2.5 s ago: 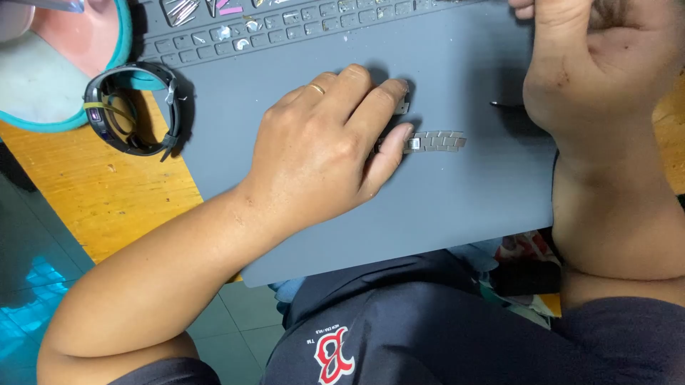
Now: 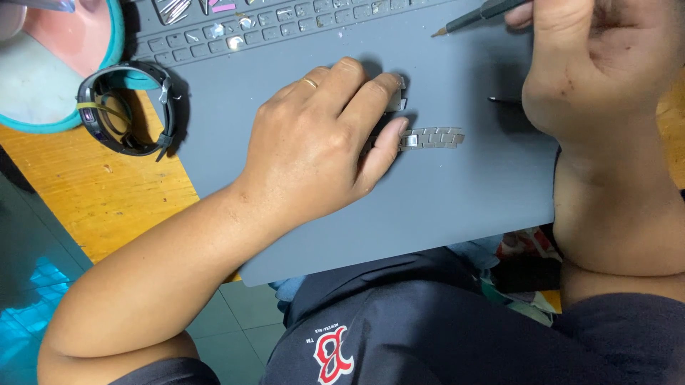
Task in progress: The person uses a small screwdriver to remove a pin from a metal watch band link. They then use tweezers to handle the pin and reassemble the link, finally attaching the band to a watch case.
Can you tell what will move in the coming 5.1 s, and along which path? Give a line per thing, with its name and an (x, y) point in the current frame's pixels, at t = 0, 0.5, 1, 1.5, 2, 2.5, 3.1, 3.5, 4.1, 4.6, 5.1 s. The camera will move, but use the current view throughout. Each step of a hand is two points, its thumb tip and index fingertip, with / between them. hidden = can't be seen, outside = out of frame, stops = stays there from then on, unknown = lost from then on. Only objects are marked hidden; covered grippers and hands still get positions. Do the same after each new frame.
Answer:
dark grey precision screwdriver: (503, 4) (478, 40) (432, 43) (463, 30) (437, 29) (435, 33) (468, 107) (476, 105) (492, 89) (498, 90) (638, 60)
rectangular metal watch case: (395, 99) (390, 98) (371, 107) (388, 96) stops
left hand: (400, 115)/(390, 82) (393, 107)/(381, 89) (380, 107)/(377, 79) (376, 99)/(379, 76) (378, 99)/(383, 71) (377, 102)/(389, 83) (394, 111)/(431, 79) (395, 108)/(430, 83) (401, 117)/(421, 106) (396, 113)/(406, 116) (390, 119)/(408, 120)
right hand: outside/(522, 21) (471, 31)/(462, 34) (445, 39)/(443, 28) (454, 36)/(461, 31) (436, 43)/(444, 34) (448, 37)/(448, 32) (436, 67)/(440, 79) (423, 84)/(431, 75) (429, 114)/(452, 58) (426, 115)/(462, 51) (572, 65)/(545, 46)

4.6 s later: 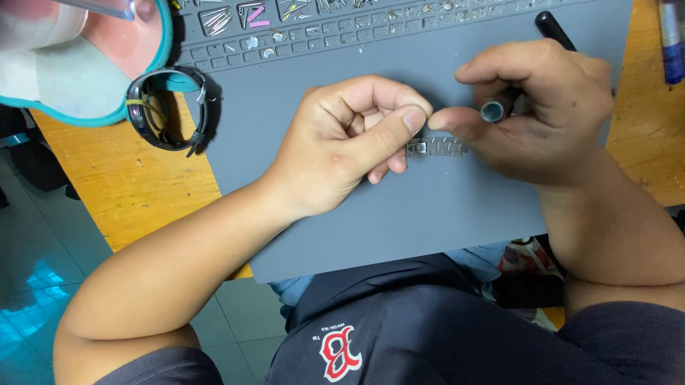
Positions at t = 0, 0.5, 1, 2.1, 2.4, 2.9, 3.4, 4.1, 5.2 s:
dark grey precision screwdriver: (504, 103) (621, 80) (650, 96) (633, 101) (609, 119) (551, 203) (538, 196) (540, 195) (537, 186)
left hand: (417, 117)/(424, 121) (412, 122)/(428, 124) (414, 128)/(434, 134) (412, 138)/(409, 140) (403, 125)/(396, 133) (387, 115)/(401, 120) (390, 113)/(404, 123) (391, 114)/(408, 121) (358, 69)/(413, 93)
right hand: (440, 122)/(473, 70) (566, 81)/(545, 66) (676, 91)/(595, 80) outside/(637, 72) outside/(639, 86) (604, 283)/(597, 213) (522, 219)/(569, 205) (542, 220)/(574, 199) (523, 182)/(555, 181)

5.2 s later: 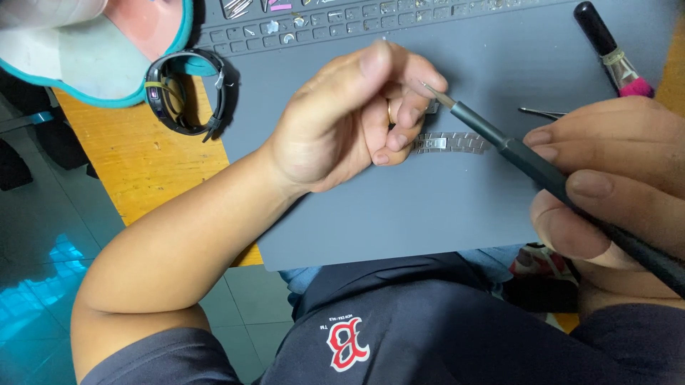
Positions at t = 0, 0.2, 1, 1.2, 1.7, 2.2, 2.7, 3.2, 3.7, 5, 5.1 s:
dark grey precision screwdriver: (567, 192) (566, 188) (561, 181) (561, 164) (553, 147) (544, 126) (559, 111) (566, 100) (506, 100) (494, 167) (487, 170)
left hand: (382, 60)/(439, 87) (361, 37)/(444, 84) (342, 26)/(458, 16) (358, 28)/(466, 21) (366, 46)/(469, 19) (362, 48)/(471, 20) (363, 36)/(465, 19) (396, 109)/(507, 97) (390, 61)/(479, 56) (339, 38)/(481, 75) (340, 37)/(481, 75)
right hand: (551, 187)/(588, 188) (567, 163)/(582, 179) (552, 204)/(563, 177) (551, 187)/(546, 137) (523, 157)/(515, 117) (563, 143)/(540, 103) (630, 136)/(586, 105) (589, 38)/(551, 102) (519, 41)/(505, 113) (495, 167)/(467, 191) (488, 175)/(466, 200)

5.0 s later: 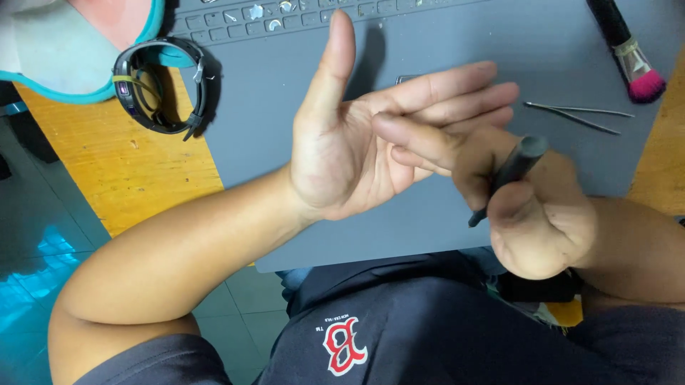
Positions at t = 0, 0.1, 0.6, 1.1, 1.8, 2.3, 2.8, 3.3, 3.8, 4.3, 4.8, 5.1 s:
dark grey precision screwdriver: (507, 180) (499, 183) (605, 131) (411, 179) (504, 168) (531, 186) (566, 199) (649, 198) (652, 184) (637, 139) (602, 110) (547, 116)
rectangular metal watch case: (406, 78) (406, 78) (406, 78) (406, 78) (406, 78) (406, 78) (406, 78) (406, 78) (406, 78) (406, 78) (406, 78) (424, 102)
left hand: (334, 27)/(490, 71) (334, 26)/(490, 70) (322, 18)/(491, 44) (325, 29)/(467, 29) (410, 99)/(471, 88) (462, 164)/(471, 164) (466, 174)/(466, 178) (445, 141)/(454, 137) (445, 140)/(453, 135) (427, 128)/(415, 126) (398, 100)/(394, 101) (404, 114)/(408, 104)
right hand: (512, 186)/(474, 202) (504, 194)/(472, 211) (508, 157)/(507, 156) (408, 137)/(390, 148) (465, 147)/(471, 142) (479, 140)/(485, 147) (517, 149)/(502, 147) outside/(681, 185) outside/(680, 162) outside/(587, 125) outside/(650, 102) (569, 120)/(540, 75)

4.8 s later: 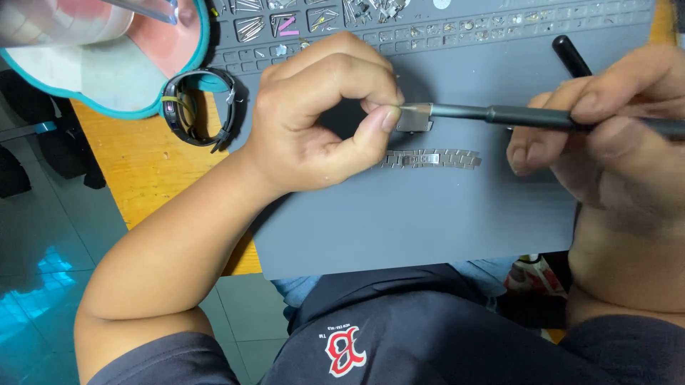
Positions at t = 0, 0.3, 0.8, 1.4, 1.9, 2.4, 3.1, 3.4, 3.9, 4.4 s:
dark grey precision screwdriver: (551, 119) (517, 129) (515, 121) (511, 119) (509, 120) (507, 117) (508, 119) (508, 119) (506, 118) (532, 67)
left hand: (393, 105)/(391, 107) (397, 113)/(401, 109) (402, 121)/(405, 111) (402, 111)/(403, 112) (405, 108)/(406, 109) (399, 106)/(401, 108) (405, 113)/(414, 107) (406, 113)/(412, 109) (400, 114)/(413, 94) (348, 57)/(349, 67)
right hand: (623, 126)/(584, 112) (535, 132)/(509, 97) (487, 125)/(486, 106) (492, 115)/(487, 101) (495, 114)/(486, 104) (492, 111)/(488, 98) (495, 114)/(489, 98) (494, 114)/(488, 102) (497, 112)/(491, 97) (528, 72)/(521, 57)

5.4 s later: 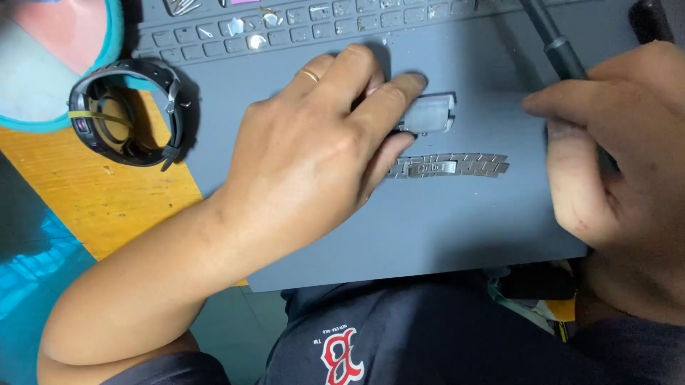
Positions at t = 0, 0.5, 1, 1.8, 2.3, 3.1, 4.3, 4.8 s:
dark grey precision screwdriver: (567, 62) (568, 51) (588, 67) (618, 93) (614, 87) (561, 130) outside outside
rectangular metal watch case: (426, 113) (371, 15) (407, 34) (421, 143) hidden hidden (465, 136) (468, 124)
metal link watch band: (430, 168) (430, 168) (430, 168) (430, 168) (422, 168) (451, 196) (451, 183) (451, 183)
left hand: (406, 135)/(410, 78) (374, 59)/(350, 30) (378, 70)/(371, 43) (421, 146)/(441, 153) (452, 239)/(451, 245) (445, 228)/(457, 226) (455, 143)/(472, 121) (454, 138)/(470, 100)
right hand: (569, 103)/(540, 100) (572, 90)/(542, 87) unknown

